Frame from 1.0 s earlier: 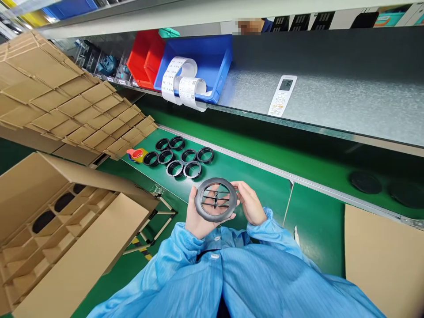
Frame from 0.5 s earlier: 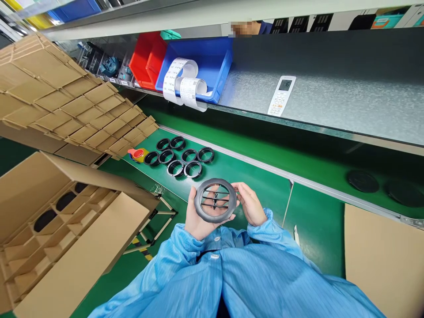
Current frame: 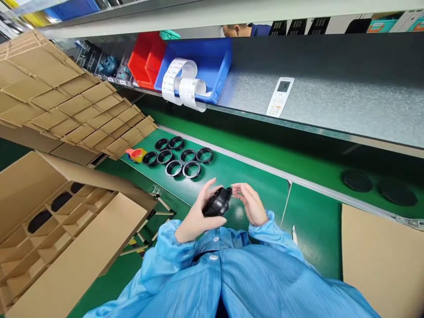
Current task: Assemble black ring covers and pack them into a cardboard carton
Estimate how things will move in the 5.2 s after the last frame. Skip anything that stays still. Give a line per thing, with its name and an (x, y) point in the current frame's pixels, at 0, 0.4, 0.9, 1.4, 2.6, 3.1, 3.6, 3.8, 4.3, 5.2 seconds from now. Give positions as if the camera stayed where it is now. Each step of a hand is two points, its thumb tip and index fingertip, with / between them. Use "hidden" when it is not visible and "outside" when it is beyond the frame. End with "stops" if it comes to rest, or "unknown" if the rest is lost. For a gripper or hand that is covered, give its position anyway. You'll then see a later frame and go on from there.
black round louvered vent cover: (217, 202) (220, 206) (224, 212) (220, 216) (218, 227) (220, 225) (222, 221) (222, 219) (223, 224) (219, 244)
left hand: (220, 216)/(214, 181) (228, 226)/(218, 187) (229, 228)/(230, 191) (225, 231)/(228, 197) (227, 246)/(222, 218) (229, 249)/(221, 211) (231, 242)/(222, 215) (230, 238)/(221, 212) (230, 239)/(224, 218) (220, 239)/(221, 244)
right hand: (241, 186)/(232, 187) (240, 196)/(232, 189) (221, 206)/(221, 204) (221, 212)/(216, 211) (232, 229)/(228, 226) (232, 224)/(228, 214) (239, 208)/(232, 217) (236, 213)/(230, 216) (233, 216)/(226, 219) (222, 242)/(216, 237)

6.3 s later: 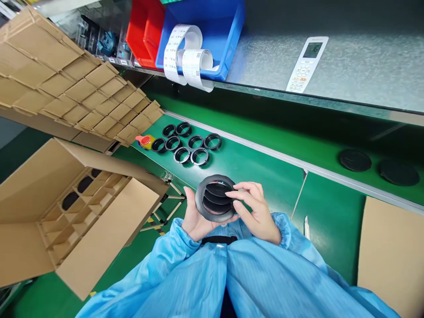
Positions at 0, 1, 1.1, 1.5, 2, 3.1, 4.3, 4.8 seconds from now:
black round louvered vent cover: (217, 198) (221, 201) (221, 201) (222, 200) (215, 196) (213, 144) (221, 147) (221, 147)
black round louvered vent cover: (354, 161) (354, 161) (354, 161) (354, 161) (354, 161) (354, 161) (314, 145) (214, 160)
left hand: (188, 188)/(222, 187) (199, 189)/(226, 188) (198, 189)/(226, 188) (199, 188)/(225, 186) (192, 185)/(218, 183) (178, 169)/(183, 169) unknown
right hand: (237, 202)/(228, 195) (232, 195)/(230, 192) (232, 194)/(229, 192) (235, 193)/(230, 191) (231, 193)/(218, 183) (206, 151)/(211, 136) (311, 135)/(310, 138) (228, 155)/(224, 166)

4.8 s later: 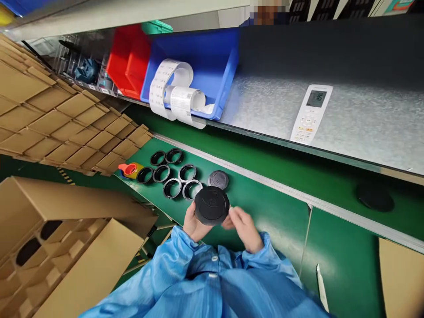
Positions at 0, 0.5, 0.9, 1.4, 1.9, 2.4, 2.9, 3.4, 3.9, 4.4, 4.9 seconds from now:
black round louvered vent cover: (212, 205) (195, 223) (185, 221) (186, 223) (196, 196) (195, 197) (200, 201) stops
black round louvered vent cover: (375, 197) (375, 197) (375, 197) (375, 197) (375, 197) (375, 197) (375, 197) (302, 174) (211, 209) (196, 224) (184, 216)
left hand: (196, 200)/(214, 196) (169, 224)/(195, 208) (154, 219)/(186, 206) (173, 215)/(189, 212) (164, 217)/(174, 215) (178, 221)/(180, 217) unknown
right hand: (229, 209)/(225, 218) (197, 218)/(190, 217) (194, 210)/(185, 212) (176, 248)/(180, 209) (188, 206)/(193, 185) (183, 205)/(190, 190) unknown

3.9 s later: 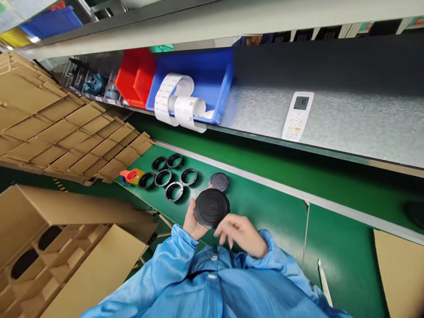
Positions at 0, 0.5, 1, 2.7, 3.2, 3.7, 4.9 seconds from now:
black round louvered vent cover: (212, 208) (195, 223) (183, 216) (192, 180) stops
black round louvered vent cover: (416, 214) (416, 214) (416, 214) (416, 214) (416, 214) (314, 171) (125, 225)
left hand: (195, 195)/(210, 189) (173, 210)/(194, 198) (163, 204)/(182, 196) unknown
right hand: (220, 222)/(214, 229) (202, 214)/(194, 213) (183, 214)/(179, 204) (271, 168)/(275, 168) unknown

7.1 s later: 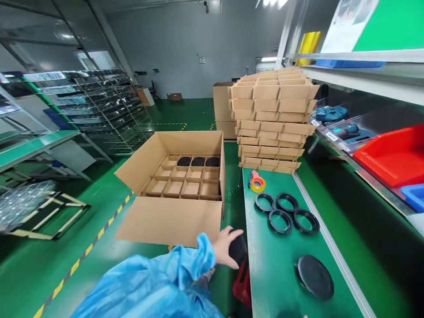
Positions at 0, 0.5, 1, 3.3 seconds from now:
black round louvered vent cover: (315, 276) (315, 276) (315, 276) (182, 174)
black round louvered vent cover: (237, 249) (162, 161) (171, 159) (167, 155)
left hand: (236, 273)/(240, 232) (168, 166)/(161, 156) (175, 161)/(172, 155) (186, 181)/(185, 166)

